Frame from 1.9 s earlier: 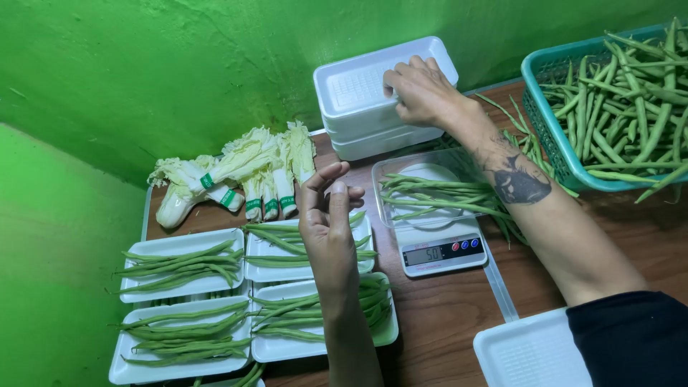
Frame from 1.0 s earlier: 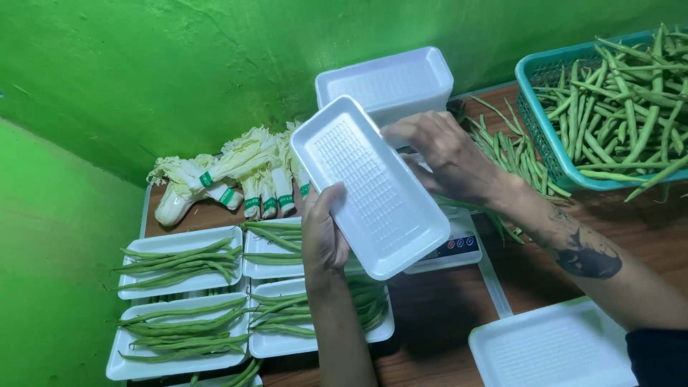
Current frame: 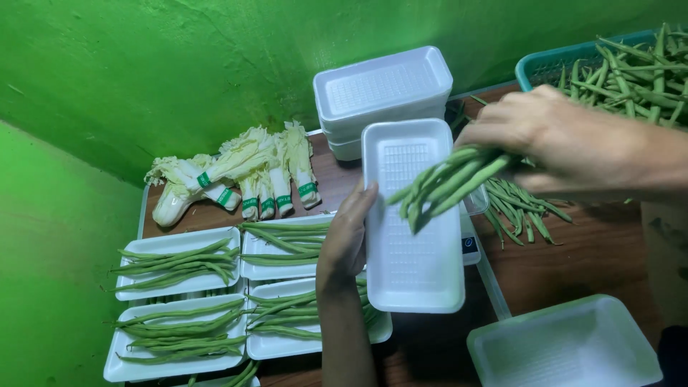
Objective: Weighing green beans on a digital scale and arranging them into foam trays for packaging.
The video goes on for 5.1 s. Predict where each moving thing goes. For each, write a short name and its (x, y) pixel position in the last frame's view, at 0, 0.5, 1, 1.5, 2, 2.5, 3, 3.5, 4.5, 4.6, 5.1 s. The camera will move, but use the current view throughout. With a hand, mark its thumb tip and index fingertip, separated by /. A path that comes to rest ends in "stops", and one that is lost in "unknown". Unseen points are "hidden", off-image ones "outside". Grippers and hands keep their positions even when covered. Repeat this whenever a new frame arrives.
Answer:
white foam tray: (413, 215) (417, 206) (409, 198) (404, 194) (403, 195) (413, 196) (406, 195) (381, 187) outside outside outside
bunch of green beans: (457, 181) (403, 200) (403, 190) (396, 182) (399, 176) (411, 190) (402, 189) (376, 186) outside outside outside
left hand: (374, 185)/(390, 169) (376, 179)/(390, 159) (382, 181)/(378, 159) (381, 182)/(375, 155) (367, 175)/(366, 149) (379, 177)/(377, 154) (377, 172)/(370, 150) (344, 173)/(338, 153) (157, 337)/(145, 322) (162, 346)/(151, 332) (207, 315)/(196, 295)
right hand: (500, 180)/(462, 157) (444, 181)/(418, 146) (418, 183)/(418, 147) (379, 287)/(395, 260) (391, 223)/(390, 205) (435, 184)/(434, 150) (423, 182)/(417, 158) (419, 177)/(406, 162) (354, 354)/(349, 350) (370, 359)/(355, 359) outside/(329, 380)

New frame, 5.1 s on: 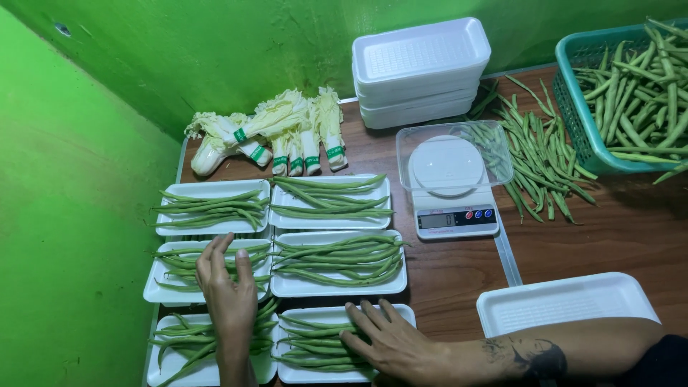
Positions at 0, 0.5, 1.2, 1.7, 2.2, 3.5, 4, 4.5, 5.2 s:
white foam tray: (344, 344) (340, 342) hidden hidden (327, 311) (316, 342) (314, 333) (314, 333) hidden
bunch of green beans: (331, 344) (342, 342) hidden hidden (322, 315) (314, 343) (313, 335) (313, 335) hidden
foam tray of green beans: (208, 348) (208, 348) (208, 348) (208, 348) (208, 348) hidden hidden (214, 319) hidden
left hand: (241, 254)/(232, 236) (352, 180)/(347, 153) (478, 118)/(486, 96) (488, 119)/(497, 97) (454, 280)/(457, 248) unknown
right hand: (370, 349)/(344, 331) (372, 371)/(354, 334) outside (666, 117)/(687, 95) outside (381, 326)/(379, 320) (412, 316)/(402, 304) (575, 142)/(565, 133) outside

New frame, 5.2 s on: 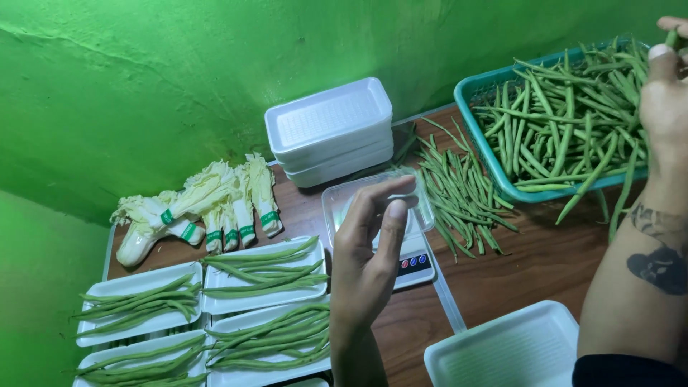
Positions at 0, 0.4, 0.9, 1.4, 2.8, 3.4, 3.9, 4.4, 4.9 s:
green bean: hidden hidden hidden hidden (382, 189) (376, 176) (357, 208) stops
green bean: hidden hidden hidden hidden (415, 152) (434, 119) (373, 185) (405, 242) (416, 219)
green bean: hidden hidden hidden hidden (459, 196) (471, 154) (450, 222) (468, 203) (474, 187)
left hand: (401, 206)/(412, 181) (390, 212)/(400, 191) (373, 225)/(386, 204) (364, 224)/(376, 204) (395, 211)/(427, 231) (335, 222)/(334, 213) (365, 200)/(375, 181) (402, 229)/(420, 223) (412, 230)/(426, 218)
right hand: (655, 53)/(651, 28) (527, 145)/(527, 141) (518, 157)/(536, 125) (539, 119)/(551, 106) (415, 198)/(411, 200) (431, 159)/(432, 158) (411, 198)/(397, 202) (428, 176)/(409, 169) (426, 193)/(422, 189)

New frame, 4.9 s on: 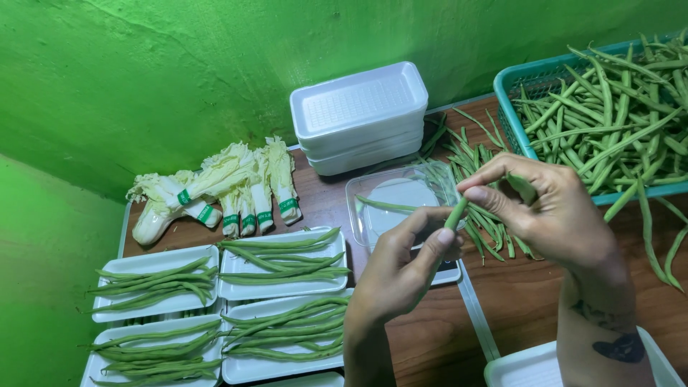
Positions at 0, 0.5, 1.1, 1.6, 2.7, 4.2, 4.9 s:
green bean: (453, 220) (479, 185) (411, 193) (411, 199) (411, 199) (411, 199) hidden
green bean: (523, 191) (608, 185) (478, 161) (466, 185) (405, 186) (424, 196) hidden
green bean: hidden hidden hidden hidden hidden (517, 157) (441, 266)
left hand: (451, 233)/(465, 220) (411, 230)/(426, 220) (354, 198)/(347, 175) (448, 240)/(451, 230) (322, 200)/(306, 178) (403, 199)/(397, 168) (443, 212)/(454, 214)
right hand: (468, 194)/(462, 189) (549, 141)/(557, 153) (458, 178)/(464, 166) (483, 141)/(453, 155) (478, 200)/(469, 196) (529, 177)/(524, 161) (445, 203)/(434, 189)

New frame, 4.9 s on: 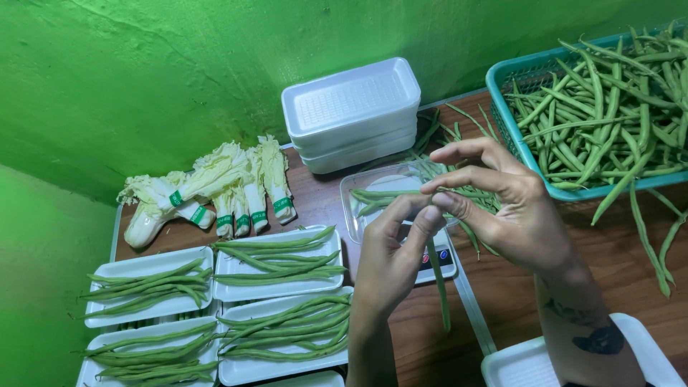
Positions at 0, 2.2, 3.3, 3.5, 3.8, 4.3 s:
green bean: hidden (554, 202) (443, 192) (429, 182) (409, 208) (409, 208)
green bean: hidden (617, 128) (505, 139) (501, 120) (447, 145) (397, 189)
left hand: (436, 209)/(448, 211) (410, 211)/(406, 186) (400, 216)/(404, 227) (338, 209)/(346, 207) (354, 202)/(360, 193) (399, 194)/(395, 192)
right hand: (439, 200)/(427, 186) (621, 162)/(611, 113) (490, 170)/(490, 170) (488, 154)/(493, 156) (441, 174)/(449, 162) (430, 216)/(422, 223)

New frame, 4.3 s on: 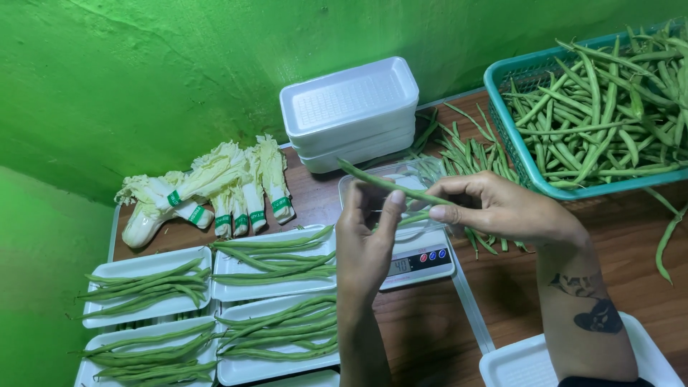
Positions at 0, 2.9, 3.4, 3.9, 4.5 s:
curved green bean: (664, 241) (664, 241) (632, 217) (608, 200) (443, 247)
left hand: (400, 193)/(396, 191) (347, 189)/(354, 178) (342, 187)/(350, 176) (374, 192)/(383, 178) (441, 207)/(449, 215)

